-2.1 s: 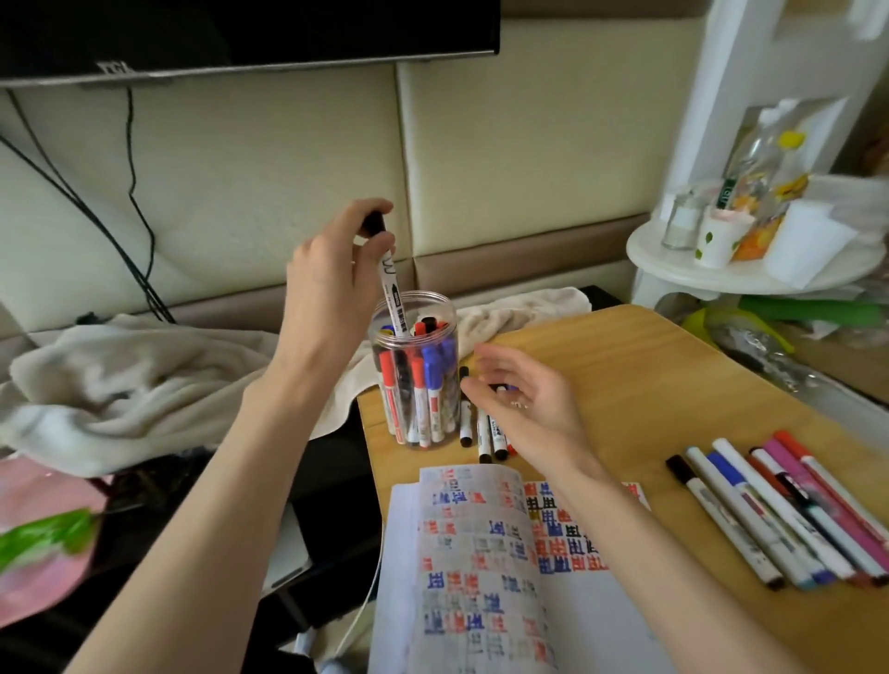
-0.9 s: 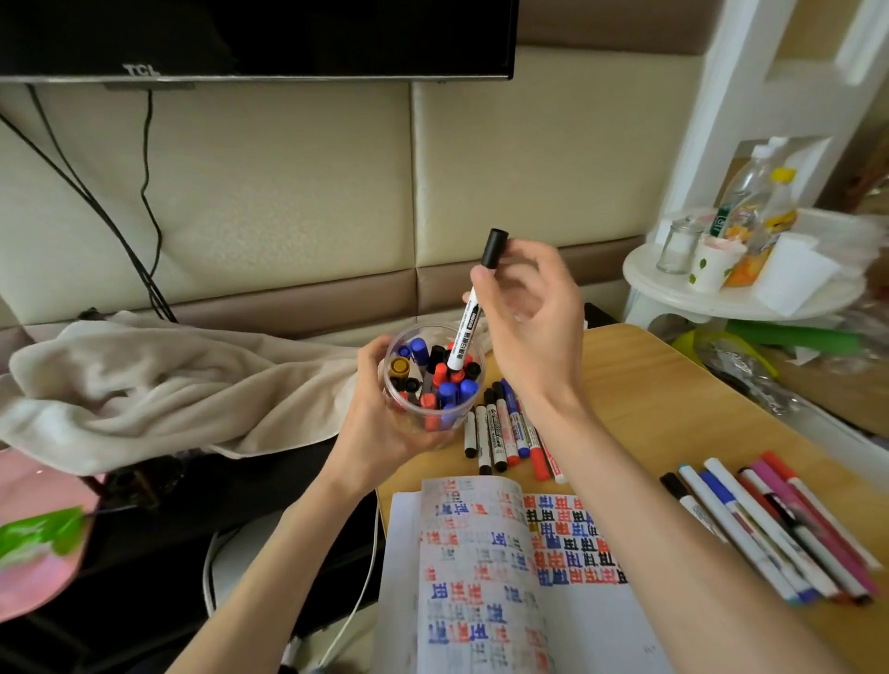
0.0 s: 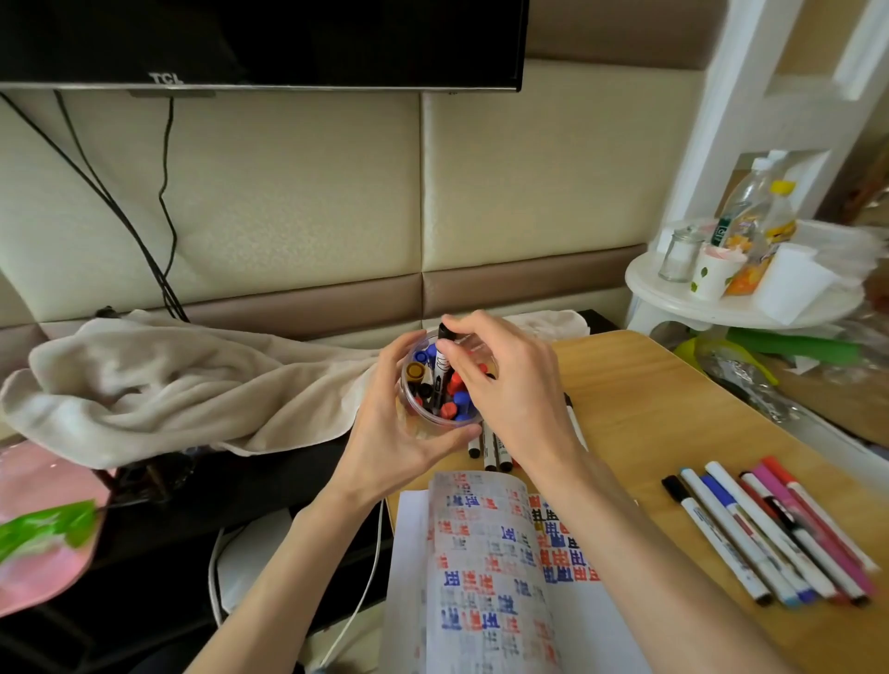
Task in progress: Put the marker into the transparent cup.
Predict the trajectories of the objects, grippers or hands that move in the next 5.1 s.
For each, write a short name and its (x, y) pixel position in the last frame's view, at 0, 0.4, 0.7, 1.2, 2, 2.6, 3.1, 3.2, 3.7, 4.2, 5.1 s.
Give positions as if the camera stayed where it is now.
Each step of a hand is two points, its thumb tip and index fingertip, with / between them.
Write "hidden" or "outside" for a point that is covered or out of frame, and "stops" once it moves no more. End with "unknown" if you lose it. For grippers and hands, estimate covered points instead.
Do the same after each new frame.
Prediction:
black-capped marker with bold label: (442, 361) (448, 356) (443, 364) (443, 363) (457, 354) (421, 352) (430, 358) (431, 357) (429, 358) (434, 369) hidden
left hand: (475, 428)/(426, 335) (477, 427)/(432, 336) (475, 425)/(428, 333) (477, 427)/(428, 333) (481, 432)/(427, 336) (457, 412)/(411, 331) (471, 425)/(420, 334) stops
right hand: (442, 343)/(449, 323) (446, 326)/(465, 325) (443, 330)/(460, 338) (449, 328)/(463, 339) (484, 343)/(494, 357) (433, 376)/(423, 354) (450, 362)/(445, 348) (446, 364)/(441, 354) (447, 371)/(437, 374) (438, 363)/(440, 351) (439, 386)/(435, 359)

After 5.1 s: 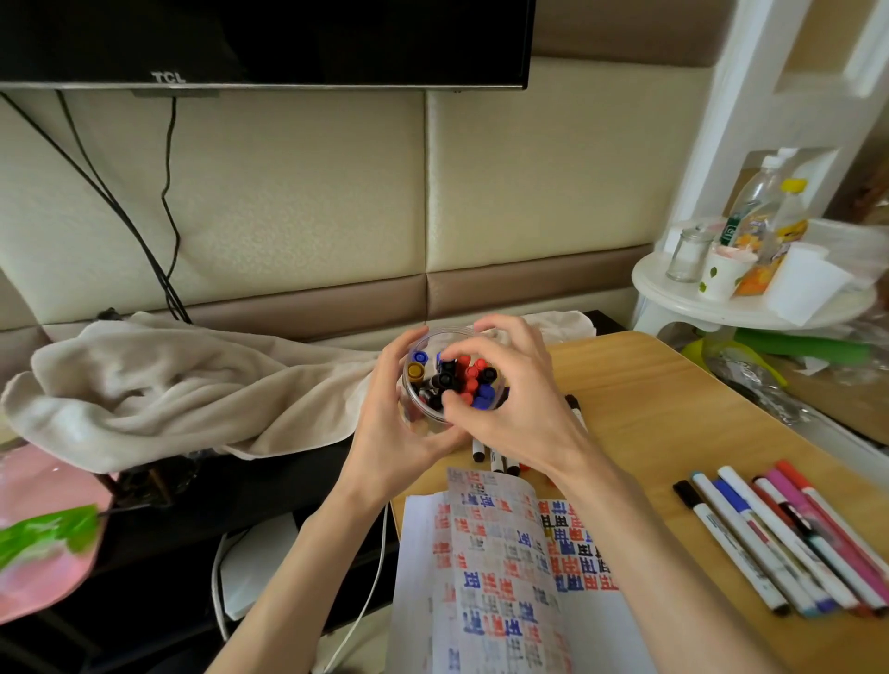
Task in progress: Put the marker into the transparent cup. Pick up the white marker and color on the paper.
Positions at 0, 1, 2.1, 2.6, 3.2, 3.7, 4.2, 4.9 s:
white marker with black end: (578, 416) (578, 416) (578, 416) (607, 442) (682, 466) (717, 512) (817, 502) (756, 540)
black marker cap: (572, 403) (572, 403) (572, 403) (582, 410) (606, 458) (626, 510) (579, 498) (589, 545)
left hand: (477, 425)/(430, 333) (485, 433)/(435, 340) (558, 449)/(569, 431) (543, 488)/(547, 473) (592, 497)/(591, 460) (637, 519)/(626, 521) (587, 504)/(584, 522) (601, 554)/(607, 540)
right hand: (446, 390)/(442, 361) (446, 366)/(440, 344) (589, 444)/(602, 424) (601, 460)/(611, 452) (713, 451)/(702, 454) (672, 494)/(654, 509) (768, 475)/(754, 483) (691, 525)/(689, 538)

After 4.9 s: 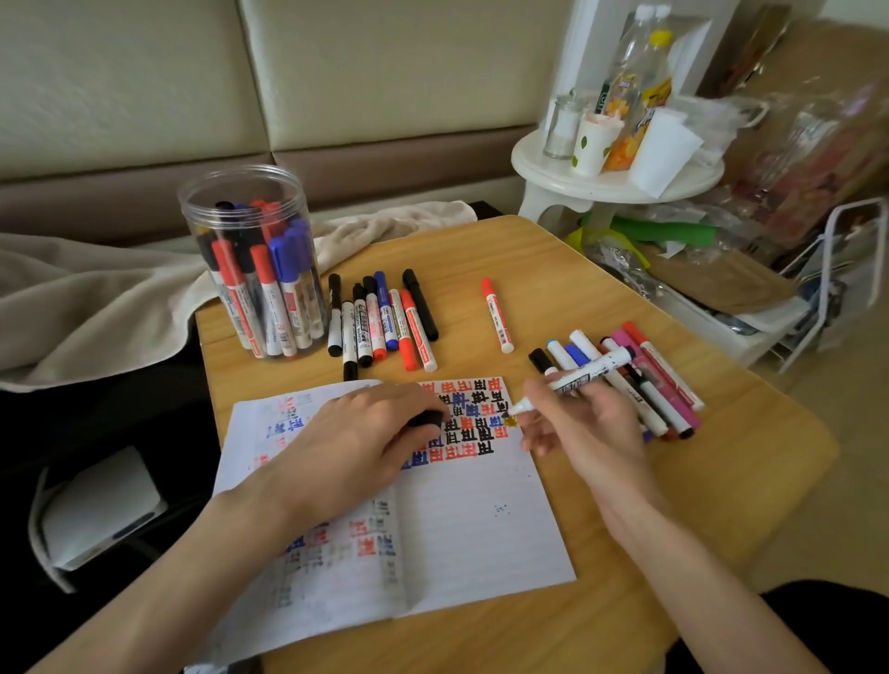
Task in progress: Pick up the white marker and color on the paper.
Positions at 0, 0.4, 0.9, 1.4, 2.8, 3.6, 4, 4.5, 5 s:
white marker with black end: (571, 381) (560, 401) (558, 402) (561, 399) (557, 404) (559, 404) (557, 408) (559, 407) (566, 402)
right hand: (530, 384)/(531, 398) (519, 410)/(523, 422) (515, 413)/(520, 417) (518, 412)/(522, 417) (510, 422)/(515, 422) (516, 417)/(520, 415) (515, 421)/(516, 425) (514, 420)/(518, 423) (518, 420)/(523, 420)

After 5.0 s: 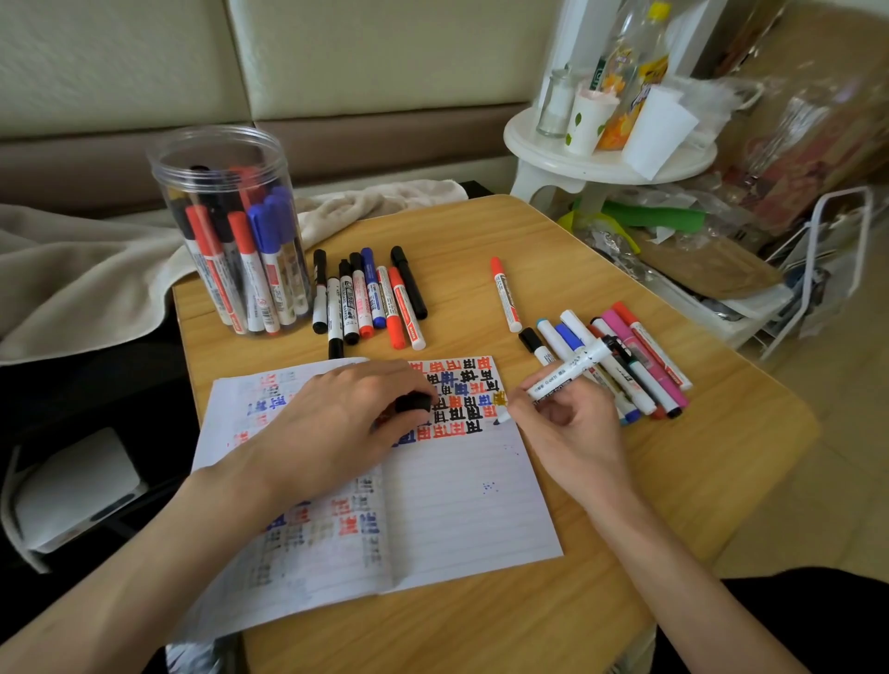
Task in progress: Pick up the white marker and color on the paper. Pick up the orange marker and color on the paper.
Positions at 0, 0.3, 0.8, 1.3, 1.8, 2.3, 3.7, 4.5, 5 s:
white marker with black end: (556, 379) (564, 373) (521, 371) (487, 379) (482, 382) (483, 384) hidden hidden (532, 359)
black marker cap: (413, 402) (423, 400) (436, 381) (413, 369) (411, 372) (414, 360) hidden hidden (524, 341)
orange marker with white barrel: (506, 295) (506, 295) (506, 295) (506, 295) (506, 295) (506, 295) (489, 284) (520, 350) (527, 366)
orange marker cap: (497, 267) (497, 267) (497, 267) (497, 267) (497, 267) (497, 267) (481, 262) (451, 369) (456, 378)
left hand: (431, 411)/(442, 393) (439, 408)/(448, 380) (449, 397)/(451, 375) (423, 380)/(435, 359) (417, 379)/(432, 361) (426, 377)/(441, 334) (410, 343)/(419, 319) (455, 376)/(456, 368) (450, 378)/(450, 403)
right hand: (507, 398)/(512, 398) (516, 390)/(515, 382) (473, 391)/(476, 374) (493, 392)/(485, 367) (481, 392)/(476, 364) (469, 394)/(475, 381) (489, 305)/(507, 307) (505, 343)/(495, 358) (513, 367)/(503, 360)

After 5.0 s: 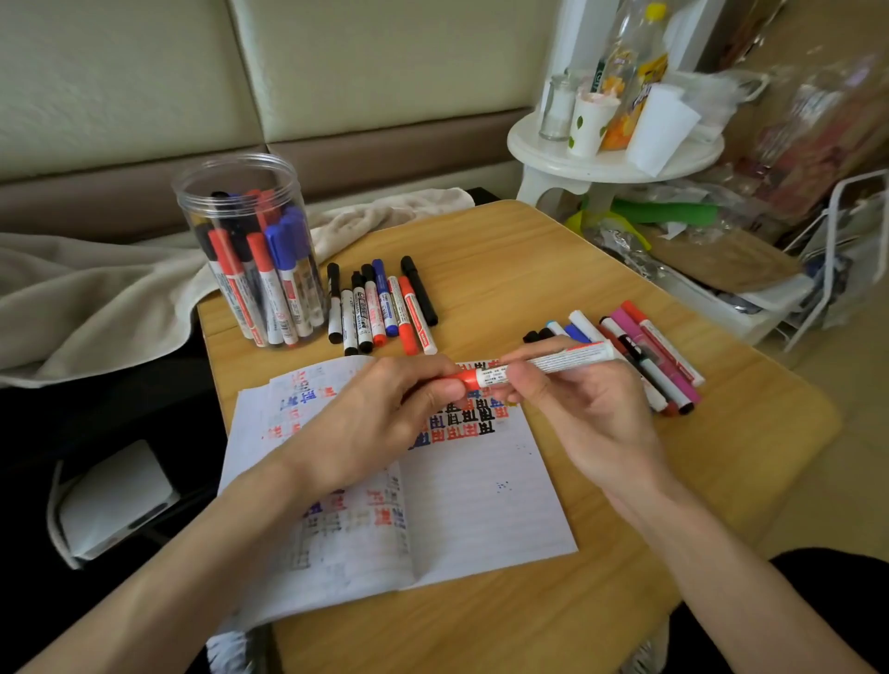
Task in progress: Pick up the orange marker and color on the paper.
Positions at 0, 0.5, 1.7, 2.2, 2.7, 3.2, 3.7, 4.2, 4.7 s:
orange marker with white barrel: (532, 367) (576, 363) (559, 389) (566, 388) (567, 388) (566, 388) (569, 386) (559, 390) (566, 386)
orange marker cap: (464, 381) (434, 391) (431, 403) stops
left hand: (460, 381)/(461, 406) (450, 398)/(452, 393) (449, 411)/(452, 395) stops
right hand: (520, 368)/(510, 362) (565, 348)/(550, 356) (523, 397)/(525, 401) (527, 399)/(529, 404) (529, 398)/(531, 403) (527, 400)/(532, 403) (529, 397)/(528, 398) (521, 399)/(521, 402) (528, 397)/(527, 401)

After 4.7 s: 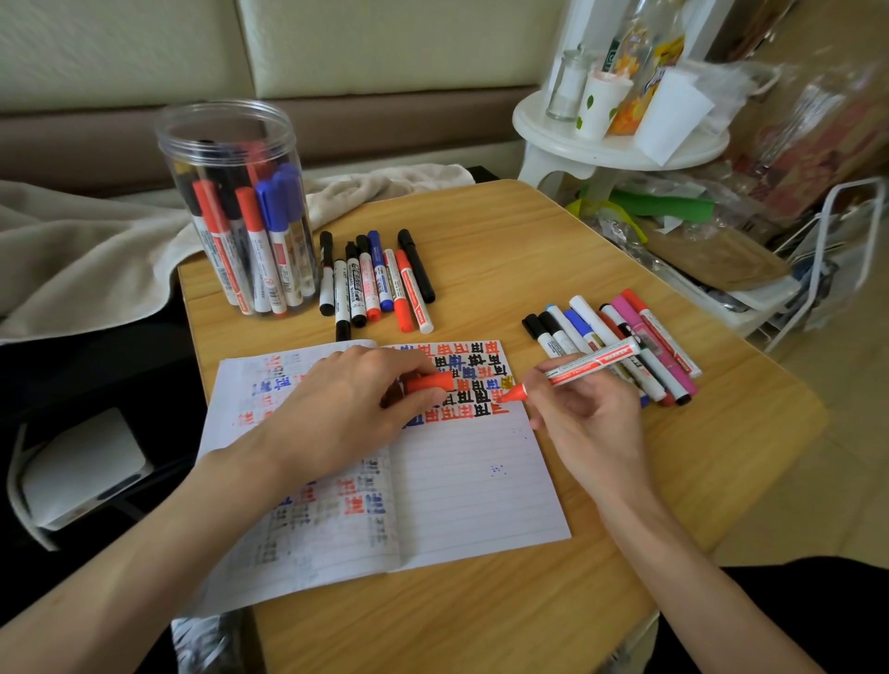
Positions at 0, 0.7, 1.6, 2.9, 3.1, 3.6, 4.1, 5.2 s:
orange marker with white barrel: (572, 370) (576, 369) (562, 355) (455, 349) (393, 310) (264, 43) (210, 81) (208, 79)
orange marker cap: (429, 382) (429, 382) (447, 363) (395, 333) (346, 286) outside outside outside
left hand: (447, 392)/(449, 375) (447, 393)/(450, 374) (456, 382)/(454, 356) (401, 340)/(412, 325) (352, 296)/(364, 281) (227, 187)/(116, 83) (270, 224)/(133, 95) (256, 186)/(155, 104)
right hand: (527, 380)/(526, 384) (531, 377)/(530, 385) (518, 361)/(524, 350) (458, 366)/(458, 353) (374, 320)/(372, 301) (246, 22)/outside (191, 59)/outside (201, 63)/outside

